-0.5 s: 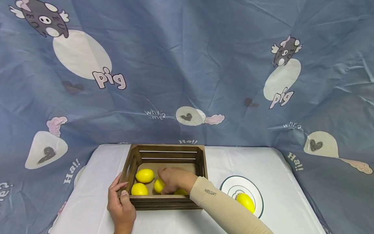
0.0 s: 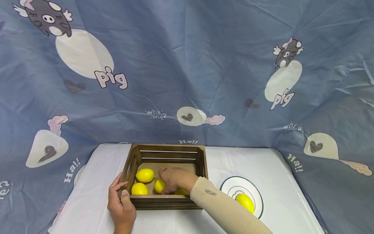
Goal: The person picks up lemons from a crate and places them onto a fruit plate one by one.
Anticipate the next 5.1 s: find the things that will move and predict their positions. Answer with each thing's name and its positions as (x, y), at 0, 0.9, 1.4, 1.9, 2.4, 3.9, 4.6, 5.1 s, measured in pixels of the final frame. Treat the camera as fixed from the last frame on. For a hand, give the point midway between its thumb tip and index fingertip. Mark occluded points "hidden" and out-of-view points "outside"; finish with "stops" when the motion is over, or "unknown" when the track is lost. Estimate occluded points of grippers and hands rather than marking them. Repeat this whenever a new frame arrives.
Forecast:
yellow lemon: (160, 186) (159, 186) (160, 186) (159, 184) (159, 180) (161, 166) (182, 171) (213, 172)
right hand: (159, 185) (159, 185) (159, 185) (157, 184) (155, 180) (155, 168) (176, 173) (207, 173)

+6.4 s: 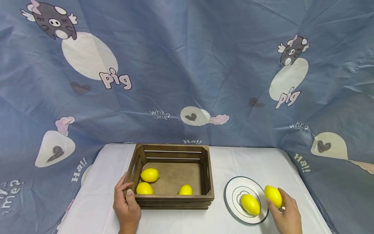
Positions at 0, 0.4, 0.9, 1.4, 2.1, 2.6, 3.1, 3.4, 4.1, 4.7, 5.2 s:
yellow lemon: (273, 196) (271, 201) (266, 202) (263, 203) stops
right hand: (270, 195) (268, 200) (263, 201) (259, 202) (262, 207) (268, 205) (261, 184) (254, 174) (212, 162) (183, 172) (172, 183)

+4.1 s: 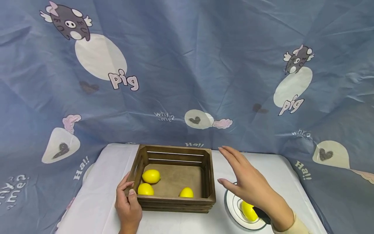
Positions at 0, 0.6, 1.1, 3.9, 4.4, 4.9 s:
right hand: (215, 164) (186, 174) (174, 185) unknown

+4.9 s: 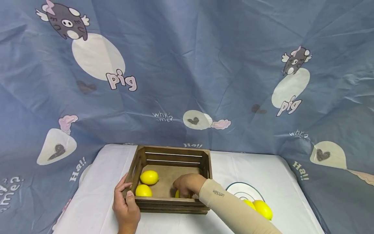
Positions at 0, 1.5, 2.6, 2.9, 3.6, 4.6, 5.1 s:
yellow lemon: hidden (175, 190) (173, 184) (172, 180) (183, 180) (228, 180) (245, 186)

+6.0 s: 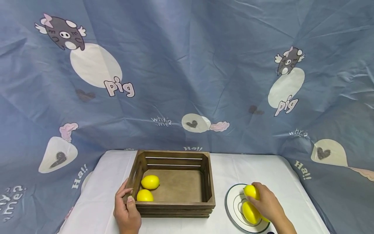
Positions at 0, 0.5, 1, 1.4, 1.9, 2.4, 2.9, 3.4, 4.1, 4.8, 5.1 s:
right hand: (246, 191) (245, 191) (246, 191) (245, 190) (245, 190) (246, 186) (238, 181) (221, 175) (190, 178) (171, 184) (166, 187)

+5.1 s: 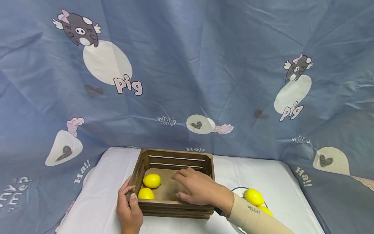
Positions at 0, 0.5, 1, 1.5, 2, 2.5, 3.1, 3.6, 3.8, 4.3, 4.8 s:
right hand: (170, 186) (164, 182) (161, 187) (162, 197) (164, 195) (156, 190) (158, 192) (155, 184) (152, 185) (148, 184) (152, 187)

